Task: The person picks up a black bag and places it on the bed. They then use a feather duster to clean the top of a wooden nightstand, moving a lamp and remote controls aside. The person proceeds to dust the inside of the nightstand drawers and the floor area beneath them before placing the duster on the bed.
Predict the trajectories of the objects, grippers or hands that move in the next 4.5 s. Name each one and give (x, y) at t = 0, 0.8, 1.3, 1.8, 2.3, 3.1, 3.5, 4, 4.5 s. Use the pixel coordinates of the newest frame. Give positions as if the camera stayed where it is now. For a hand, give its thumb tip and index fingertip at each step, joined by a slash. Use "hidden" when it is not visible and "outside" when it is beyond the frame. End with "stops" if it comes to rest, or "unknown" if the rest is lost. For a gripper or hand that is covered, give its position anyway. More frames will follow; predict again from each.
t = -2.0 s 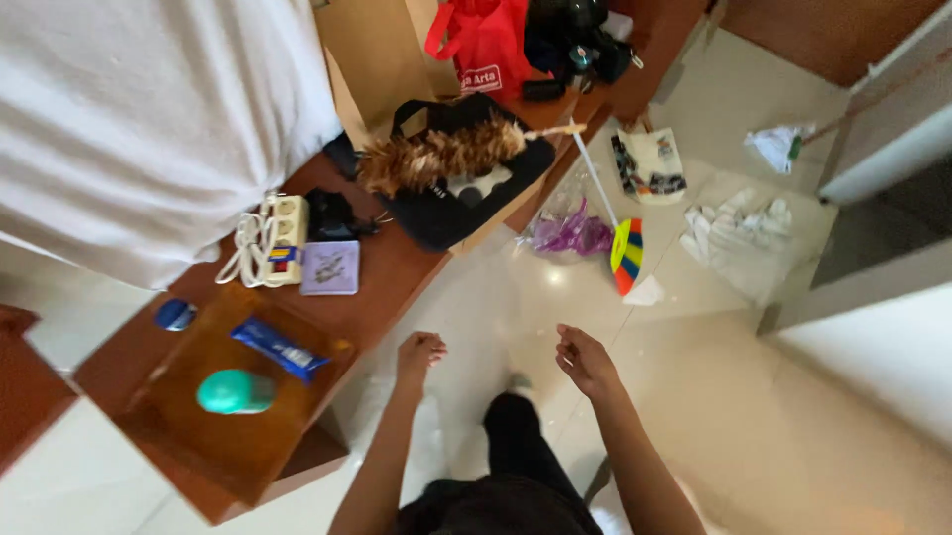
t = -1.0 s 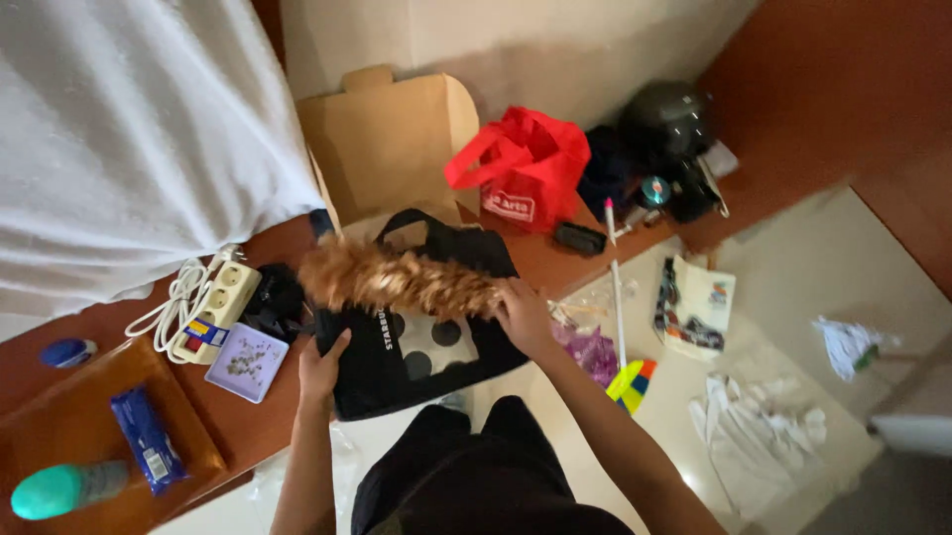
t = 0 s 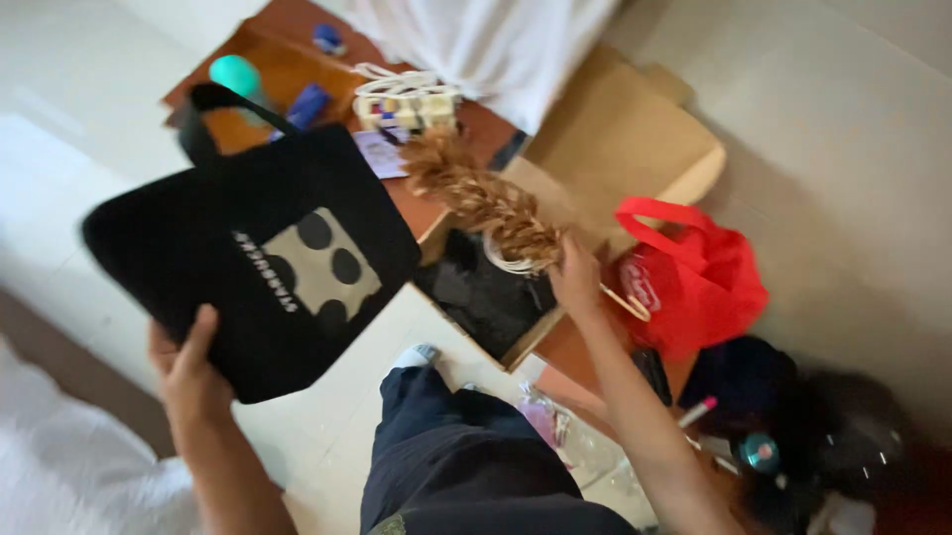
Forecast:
black Starbucks bag: (256, 256) (284, 497) outside outside outside outside outside outside outside
brown feather duster: (488, 202) (485, 263) stops
left hand: (208, 312)/(184, 286) (276, 483)/(271, 459) (167, 523)/(150, 521) outside/(135, 531) outside outside outside outside outside
right hand: (550, 264)/(562, 235) (383, 333)/(351, 257) (240, 459)/(208, 428) outside outside outside outside outside outside

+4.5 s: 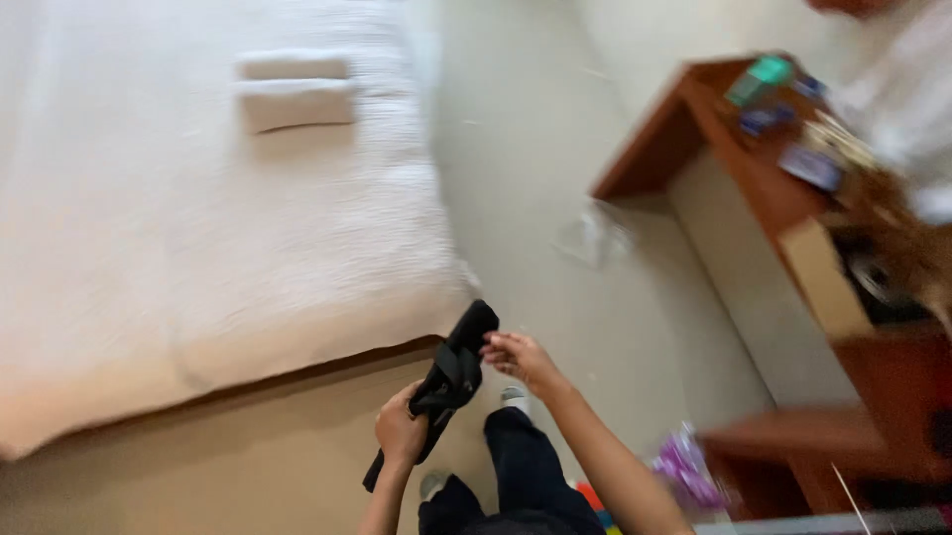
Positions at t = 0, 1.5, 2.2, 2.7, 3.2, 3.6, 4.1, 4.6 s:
black Starbucks bag: (443, 389) (576, 402) (368, 516) outside outside outside outside outside
brown feather duster: (904, 238) (716, 222) (320, 406) (113, 486) outside outside outside outside
left hand: (415, 410)/(423, 382) (555, 397)/(539, 383) (350, 519)/(338, 517) outside outside outside outside outside
right hand: (496, 337)/(488, 337) (705, 304)/(708, 308) (420, 418)/(425, 414) (274, 446)/(292, 441) outside outside outside outside

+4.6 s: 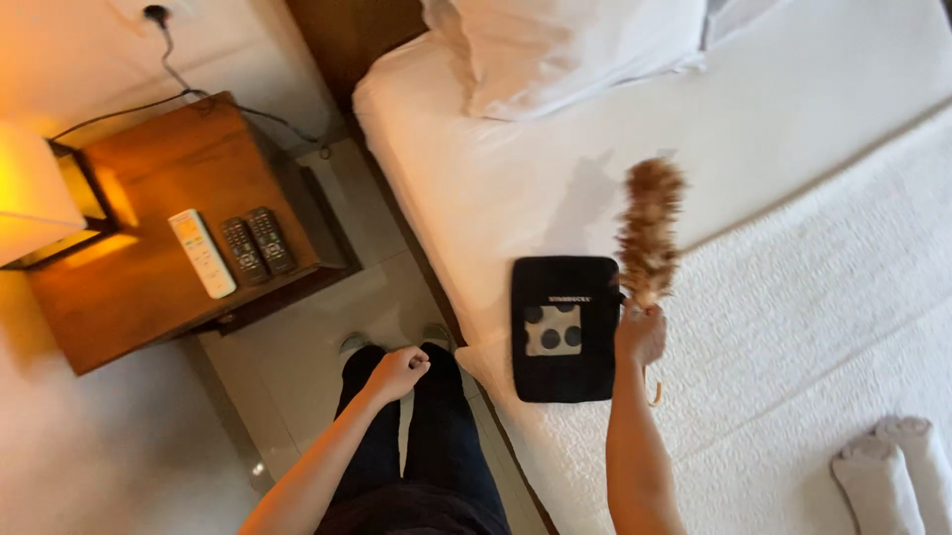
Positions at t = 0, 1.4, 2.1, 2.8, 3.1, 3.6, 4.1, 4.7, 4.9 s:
brown feather duster: (649, 238) (84, 175) stops
wooden nightstand: (171, 230) (171, 230) (204, 253) (207, 258) (212, 254) (225, 243) (236, 240) (248, 248) (241, 251)
left hand: (426, 363)/(423, 359) (211, 285)/(192, 286) (115, 320)/(81, 334) (119, 328)/(81, 347) (119, 325)/(83, 341) (129, 311)/(110, 320) (140, 314)/(115, 323) (141, 320)/(119, 329) (134, 316)/(114, 321)
right hand: (628, 300)/(644, 310) (302, 242)/(318, 229) (300, 221)/(323, 223) (299, 221)/(327, 223) (306, 218)/(336, 219) (325, 208)/(352, 208) (334, 211)/(354, 210) (345, 219)/(374, 221) (336, 224)/(373, 221)

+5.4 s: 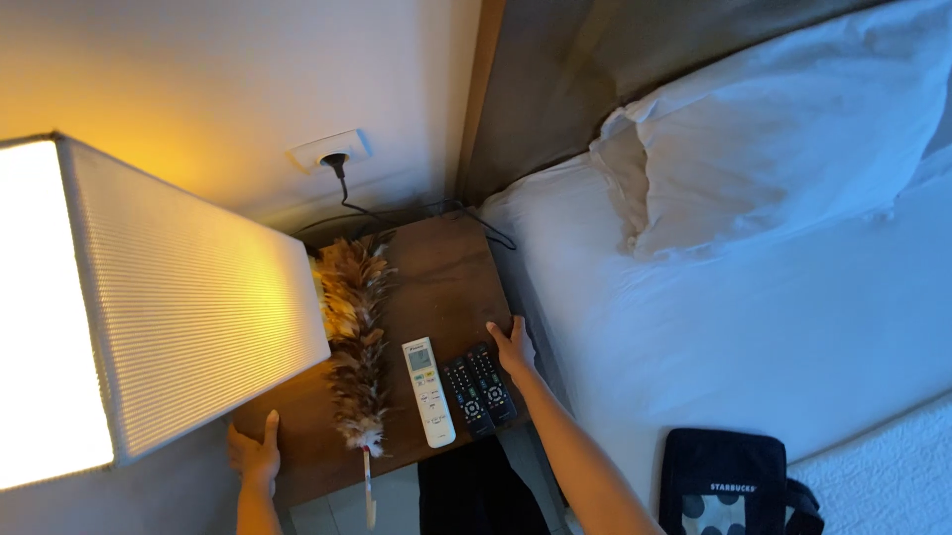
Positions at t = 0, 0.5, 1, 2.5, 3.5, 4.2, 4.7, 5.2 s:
brown feather duster: (355, 345) (355, 345) (355, 345) (404, 376) (540, 302) (423, 331) (444, 317) (516, 336)
wooden nightstand: (387, 354) (385, 342) (383, 333) (405, 324) stops
white remote control: (428, 392) (428, 392) (428, 392) (428, 392) (419, 374) (323, 420) (326, 411) (322, 412)
black remote control: (467, 395) (467, 395) (467, 395) (467, 395) (446, 367) (345, 405) (350, 404) (347, 417)
black remote control: (491, 383) (491, 383) (491, 383) (491, 383) (471, 357) (370, 389) (379, 399) (376, 420)
left hand: (276, 415)/(225, 427) (281, 404)/(236, 411) (280, 393)/(233, 403) (430, 467)/(413, 444) (469, 355)/(428, 327) (388, 383)/(337, 367) (404, 392)/(363, 359) (417, 408)/(379, 362)
right hand: (487, 323)/(509, 314) (487, 307)/(517, 300) (487, 300)/(512, 292) (480, 395)/(479, 380) (558, 388)/(572, 368) (490, 373)/(493, 356) (502, 381)/(506, 357) (531, 414)/(533, 409)

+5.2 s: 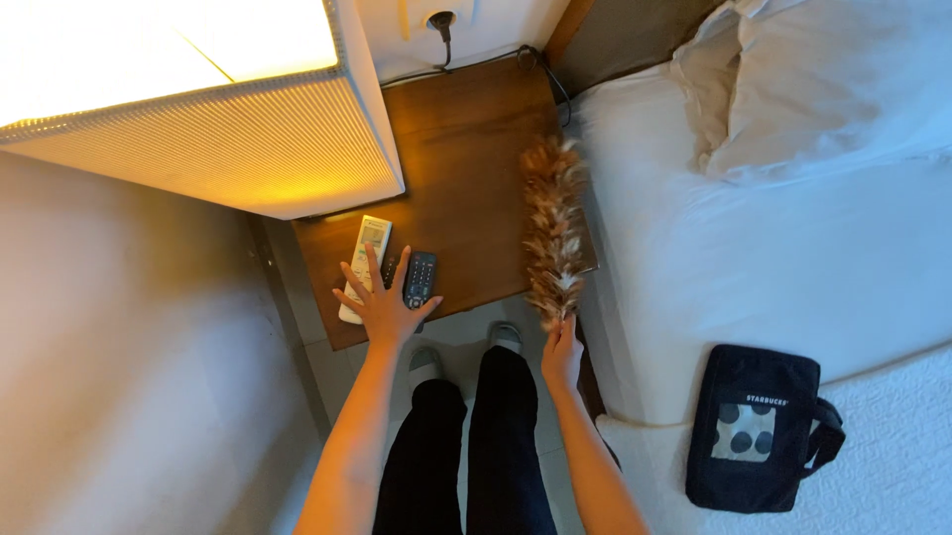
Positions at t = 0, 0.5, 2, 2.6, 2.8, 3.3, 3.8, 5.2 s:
brown feather duster: (553, 235) (508, 244) (679, 205) (700, 204) (700, 204) (700, 204) (700, 204) (680, 193)
white remote control: (364, 267) (364, 270) (459, 236) (456, 223) (461, 221) (466, 215) (473, 145) (500, 99)
black remote control: (391, 273) (395, 278) (487, 229) (492, 236) (497, 241) (499, 222) (503, 147) (537, 116)
black remote control: (419, 281) (416, 281) (508, 225) (522, 214) (531, 190) (542, 129) (539, 131) (563, 112)
left hand: (440, 303)/(407, 251) (431, 301)/(386, 249) (522, 243)/(457, 210) (490, 249)/(451, 213) (499, 252)/(454, 209) (504, 231)/(461, 205) (495, 169)/(460, 134) (504, 187)/(481, 131)
right hand: (551, 322)/(552, 318) (518, 337)/(522, 333) (699, 305)/(720, 272) (508, 259)/(502, 224) (516, 232)/(512, 196) (526, 189)/(524, 154) (507, 211)/(508, 165) (663, 240)/(703, 221)

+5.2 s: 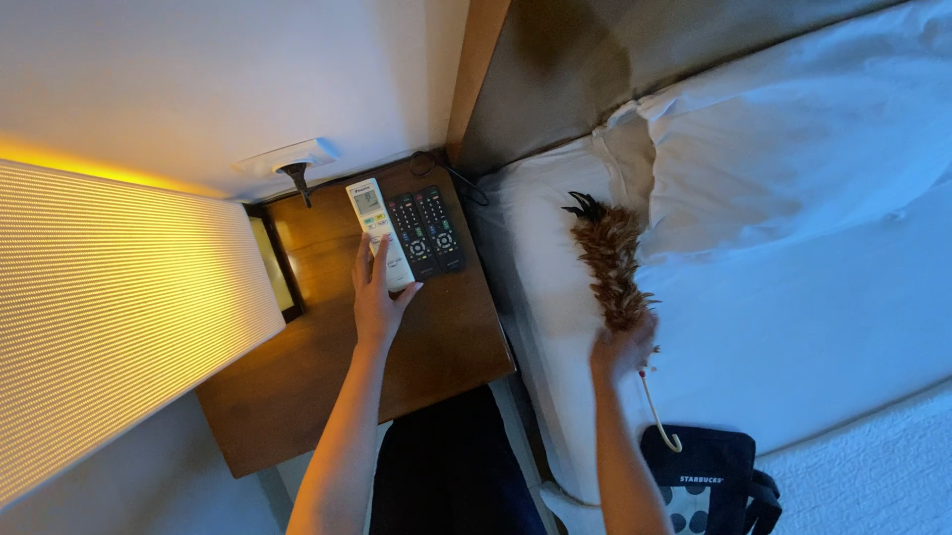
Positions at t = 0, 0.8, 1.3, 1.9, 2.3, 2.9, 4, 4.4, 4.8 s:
brown feather duster: (613, 270) (487, 352) (434, 338) (425, 363) (418, 377) (418, 371) (356, 222) outside (95, 147)
white remote control: (379, 233) (380, 272) stops
table lamp with square shade: (119, 312) (119, 312) (119, 312) (119, 312) (119, 312) (119, 312) (119, 312) (70, 313) (164, 319)
left hand: (418, 287)/(385, 238) (351, 403)/(305, 374) (276, 447)/(253, 444) (262, 401)/(224, 381) (241, 312)/(223, 304) (221, 312)/(207, 295) outside outside (27, 422)/outside
right hand: (596, 321)/(635, 304) (488, 444)/(501, 428) (430, 434)/(433, 439) (450, 455)/(465, 444) (439, 462)/(458, 436) (439, 458)/(458, 433) (360, 340)/(385, 327) (222, 258)/(242, 255) (307, 277)/(334, 267)

